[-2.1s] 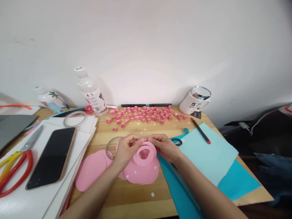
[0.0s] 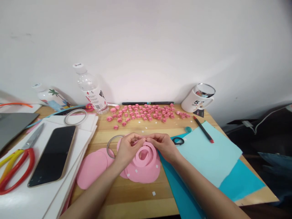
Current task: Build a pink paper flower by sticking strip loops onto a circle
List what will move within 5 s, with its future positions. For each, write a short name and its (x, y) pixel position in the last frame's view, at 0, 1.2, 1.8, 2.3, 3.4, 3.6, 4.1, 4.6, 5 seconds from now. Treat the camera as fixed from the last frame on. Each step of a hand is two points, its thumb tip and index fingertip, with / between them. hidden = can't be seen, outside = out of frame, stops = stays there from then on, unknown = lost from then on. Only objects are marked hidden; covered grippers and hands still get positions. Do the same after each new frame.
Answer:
right hand: (148, 139)/(144, 139) (149, 140)/(149, 134) (149, 139)/(152, 133) (148, 140)/(151, 134) (148, 140)/(149, 134) (149, 139)/(149, 134) (148, 140)/(149, 133) (149, 141)/(151, 134) (148, 144)/(151, 136)

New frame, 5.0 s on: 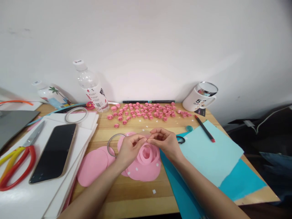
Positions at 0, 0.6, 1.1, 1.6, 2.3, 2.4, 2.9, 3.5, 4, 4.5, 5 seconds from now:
pink paper spiral strip: (147, 153) (148, 155) (149, 166) (146, 155) (146, 147) (146, 147) (145, 146) (148, 148) (148, 144) (146, 142) (145, 143)
left hand: (146, 140)/(148, 144) (147, 142)/(149, 149) (151, 150)/(149, 158) (144, 138)/(145, 146) (146, 136)/(150, 139) (146, 136)/(150, 140) (146, 136)/(148, 138) (147, 138)/(149, 141) (146, 138)/(147, 138) (145, 137)/(143, 138) (145, 137)/(145, 139)
right hand: (148, 143)/(152, 134) (147, 148)/(149, 136) (144, 160)/(144, 140) (147, 143)/(145, 139) (152, 134)/(151, 131) (151, 135)/(151, 129) (151, 137)/(152, 130) (150, 139)/(152, 138) (153, 134)/(152, 131) (154, 133)/(157, 131) (153, 134)/(155, 133)

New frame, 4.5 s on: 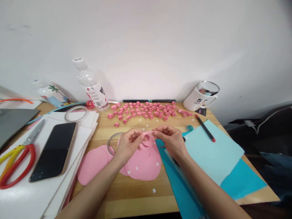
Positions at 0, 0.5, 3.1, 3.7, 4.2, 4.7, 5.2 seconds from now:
left hand: (146, 136)/(143, 137) (145, 136)/(145, 138) (127, 150)/(122, 142) (144, 134)/(145, 134) (146, 136)/(147, 139) (144, 134)/(145, 135) (146, 137)/(148, 137)
right hand: (155, 132)/(157, 131) (153, 134)/(155, 132) (150, 137)/(149, 133) (149, 137)/(150, 133) (150, 138)/(153, 137) (151, 136)/(151, 132) (151, 138)/(152, 136)

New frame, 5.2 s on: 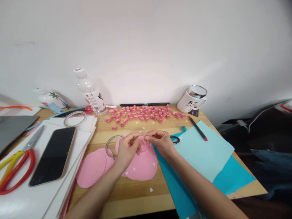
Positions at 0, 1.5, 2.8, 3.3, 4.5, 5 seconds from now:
right hand: (146, 139)/(148, 137) (148, 136)/(148, 133) (147, 136)/(148, 135) (148, 135)/(151, 135) (148, 134)/(147, 130) (148, 136)/(151, 134)

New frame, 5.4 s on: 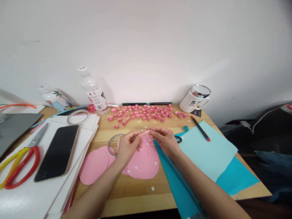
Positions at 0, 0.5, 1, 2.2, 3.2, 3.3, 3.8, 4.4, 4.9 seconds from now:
left hand: (143, 135)/(144, 137) (144, 136)/(144, 138) (144, 136)/(145, 137) (144, 136)/(145, 136) (143, 135)/(143, 135) (142, 135)/(143, 133) (141, 135)/(146, 130) (144, 136)/(146, 134) (144, 136)/(146, 134)

